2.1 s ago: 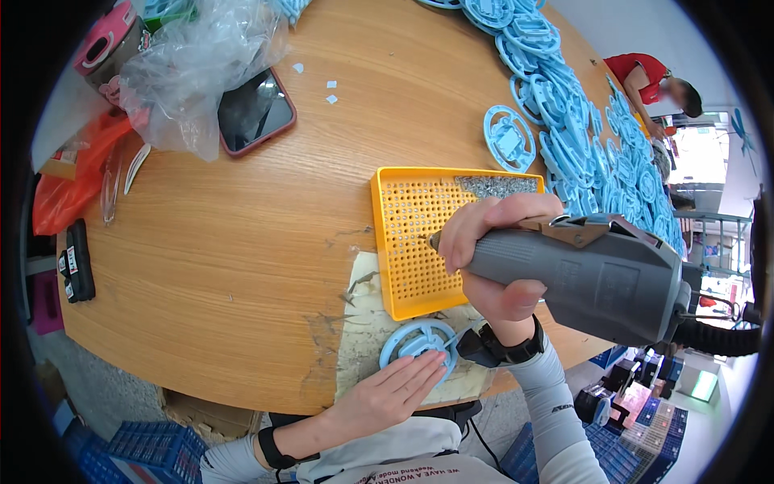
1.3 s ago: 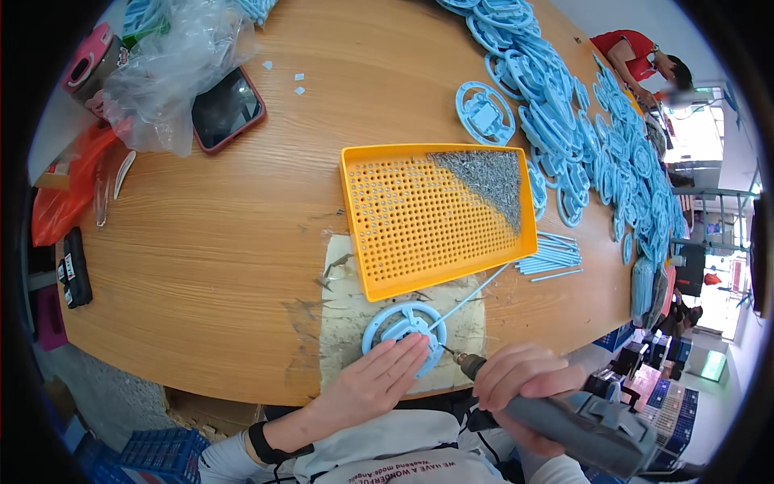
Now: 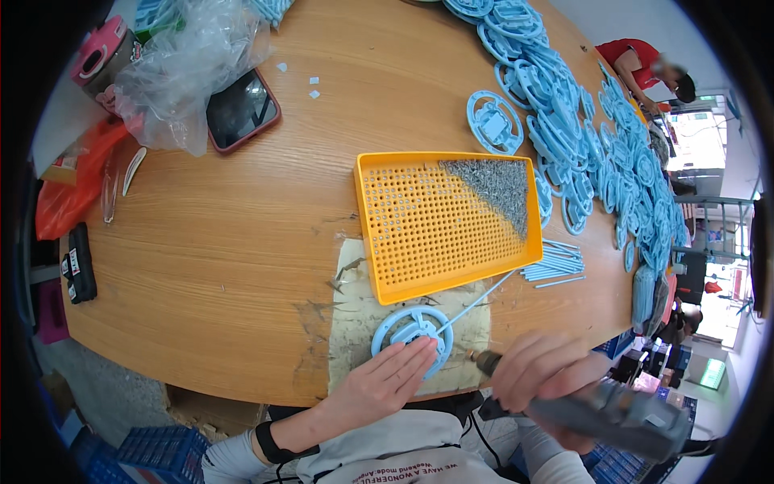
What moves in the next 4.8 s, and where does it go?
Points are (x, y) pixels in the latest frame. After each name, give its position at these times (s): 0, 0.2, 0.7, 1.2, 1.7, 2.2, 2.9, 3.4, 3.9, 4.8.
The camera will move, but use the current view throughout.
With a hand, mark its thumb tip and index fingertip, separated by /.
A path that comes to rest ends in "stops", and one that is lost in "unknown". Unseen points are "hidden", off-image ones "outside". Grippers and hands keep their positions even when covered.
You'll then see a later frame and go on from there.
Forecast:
gray electric screwdriver: (595, 409) (609, 294) (561, 208) (583, 239) (520, 422) (488, 443) (487, 432) (559, 226) (547, 204) (517, 459)
left hand: (417, 380)/(428, 352) (417, 380)/(428, 351) (418, 381)/(428, 353) (419, 380)/(429, 352) (409, 388)/(424, 363) (411, 389)/(417, 375) (414, 389)/(423, 373) (417, 377)/(429, 354) unknown
right hand: (581, 460)/(546, 387) (628, 350)/(571, 235) (535, 227)/(484, 155) (593, 277)/(521, 171) (486, 468)/(455, 378) (442, 477)/(419, 388) (451, 468)/(408, 380) (559, 266)/(494, 167) (531, 220)/(476, 152) outside/(463, 430)

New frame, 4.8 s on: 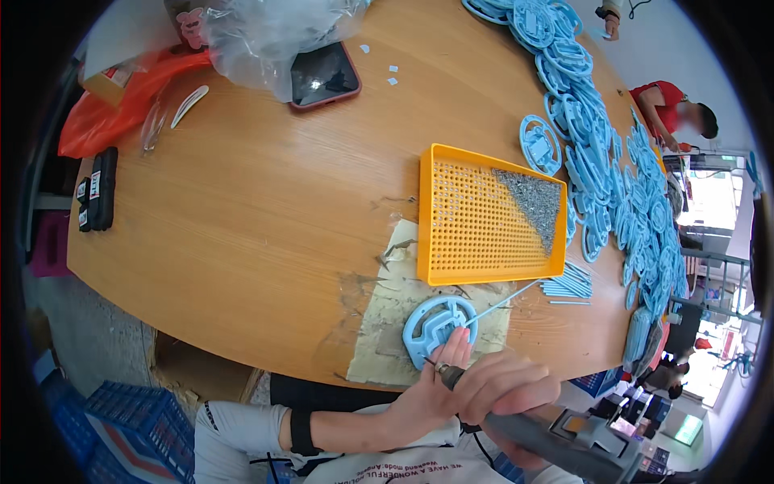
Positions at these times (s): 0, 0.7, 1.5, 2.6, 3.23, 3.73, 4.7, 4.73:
gray electric screwdriver: (550, 433) (488, 452) (613, 259) (631, 380) (544, 443) (519, 444) (596, 411) (605, 405)
left hand: (451, 390)/(467, 348) (450, 389)/(467, 351) (439, 379)/(458, 345) (432, 372)/(462, 343) (432, 374)/(468, 342) (431, 375)/(471, 346) (441, 375)/(472, 345) (442, 374)/(471, 345)
right hand: (529, 472)/(504, 403) (457, 471)/(445, 415) (617, 295)/(569, 201) (625, 436)/(627, 337) (512, 471)/(515, 406) (486, 477)/(493, 413) (572, 455)/(570, 386) (594, 449)/(592, 378)

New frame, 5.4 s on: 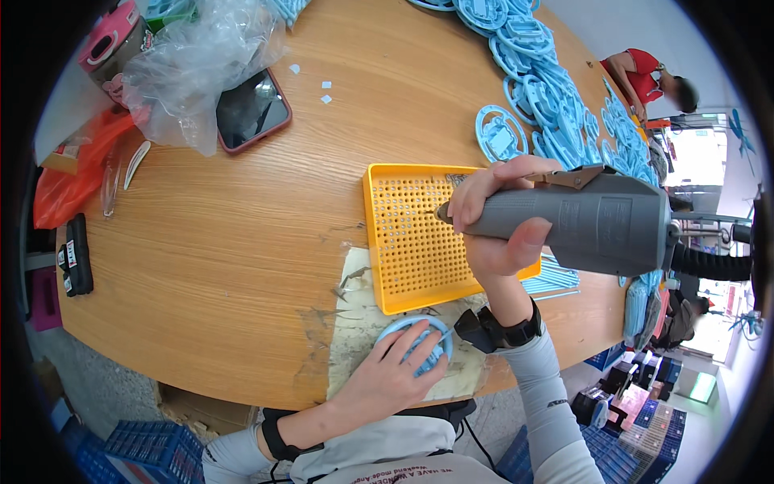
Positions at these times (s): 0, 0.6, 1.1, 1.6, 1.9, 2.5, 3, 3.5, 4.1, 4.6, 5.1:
gray electric screwdriver: (568, 220) (612, 311) (553, 404) (523, 437) (522, 427) (598, 423) (546, 394) (557, 411) (532, 412) (523, 434) (532, 411)
light blue plastic wheel with attached rod: (414, 348) (396, 353) (394, 350) (395, 350) (395, 349) (418, 355) (395, 397) (394, 348) (397, 355) (401, 356) (402, 360)
left hand: (427, 381)/(442, 359) (430, 385)/(431, 330) (428, 378)/(441, 336) (429, 377)/(439, 335) (429, 380)/(431, 343) (438, 372)/(428, 316) (379, 375)/(394, 337) (416, 374)/(443, 324) (400, 386)/(426, 347) (392, 390)/(410, 332) (394, 390)/(412, 327)
right hand: (546, 236)/(495, 162) (635, 367)/(611, 261) (513, 447)/(511, 369) (468, 461)/(472, 383) (469, 453)/(462, 377) (595, 442)/(573, 394) (519, 414)/(508, 363) (566, 438)/(523, 373) (562, 436)/(470, 385) (553, 465)/(456, 397) (573, 441)/(457, 375)

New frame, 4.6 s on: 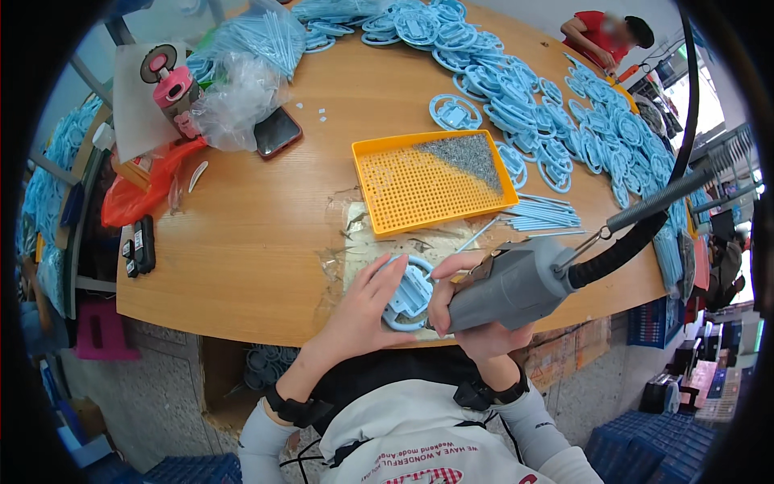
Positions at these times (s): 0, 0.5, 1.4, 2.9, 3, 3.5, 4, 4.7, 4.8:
gray electric screwdriver: (502, 290) (476, 249) (401, 331) (587, 292) (598, 285) (562, 279) (515, 257) (500, 177) (500, 177)
light blue plastic wheel with attached rod: (408, 292) (407, 292) (411, 284) (424, 290) (418, 281) (428, 282) (211, 373) hidden hidden
left hand: (410, 336)/(407, 261) (410, 332)/(404, 251) (407, 328)/(416, 272) (437, 321)/(433, 258) (429, 304)/(418, 253) (393, 244)/(439, 249) (225, 392)/(173, 378) (415, 128)/(395, 132) (426, 129)/(408, 135)
right hand: (550, 320)/(432, 274) (554, 277)/(424, 247) (385, 321)/(389, 321) (637, 333)/(552, 278) (634, 327)/(552, 275) (579, 299)/(500, 257) (540, 258)/(483, 233) (526, 252)/(530, 247) (524, 253)/(529, 248)

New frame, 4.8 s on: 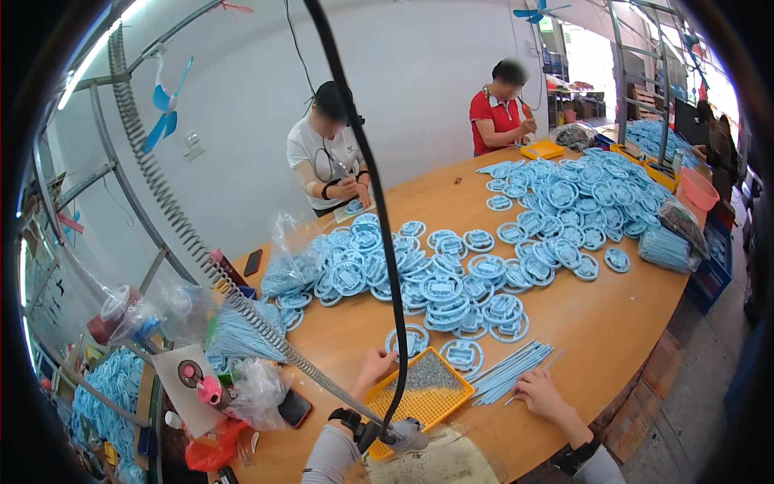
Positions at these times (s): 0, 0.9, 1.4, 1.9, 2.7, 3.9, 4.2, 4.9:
light blue plastic wheel: (408, 342) outside outside outside (411, 483) (411, 483) (411, 483) hidden
thin light blue plastic rod: hidden (499, 448) (490, 465) (478, 470) (461, 457) (461, 457) (461, 457) hidden
left hand: (396, 351)/(388, 359) outside/(409, 466) outside/(408, 478) outside/(411, 475) outside outside outside outside/(461, 470)
right hand: (516, 399)/(517, 393) (471, 463)/(457, 459) (458, 483)/(444, 481) outside/(441, 478) (532, 415)/(534, 404) (535, 403)/(541, 388) (534, 405)/(540, 389) (668, 315)/(667, 312)

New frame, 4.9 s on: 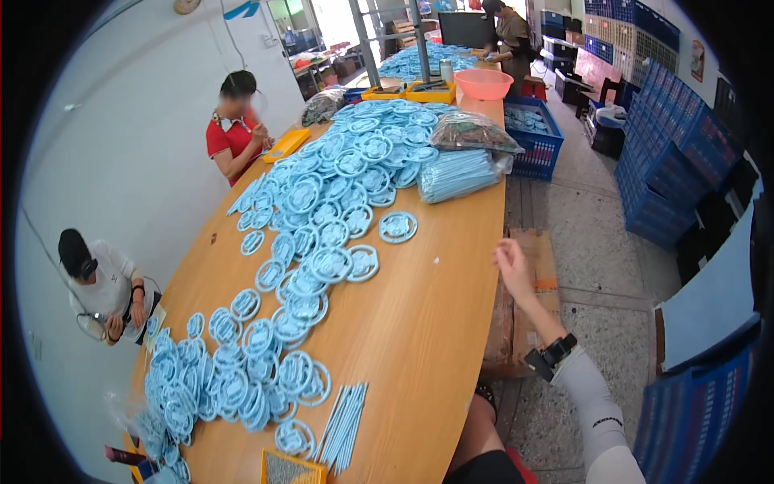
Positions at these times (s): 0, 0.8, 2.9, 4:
clear bag of green circuit boards: (472, 132) (472, 132) (472, 132) (463, 149)
left hand: outside (442, 319)/(435, 301) (591, 225)/(579, 227) (473, 151)/(480, 176)
right hand: (499, 249)/(497, 244) (526, 193)/(529, 191) unknown

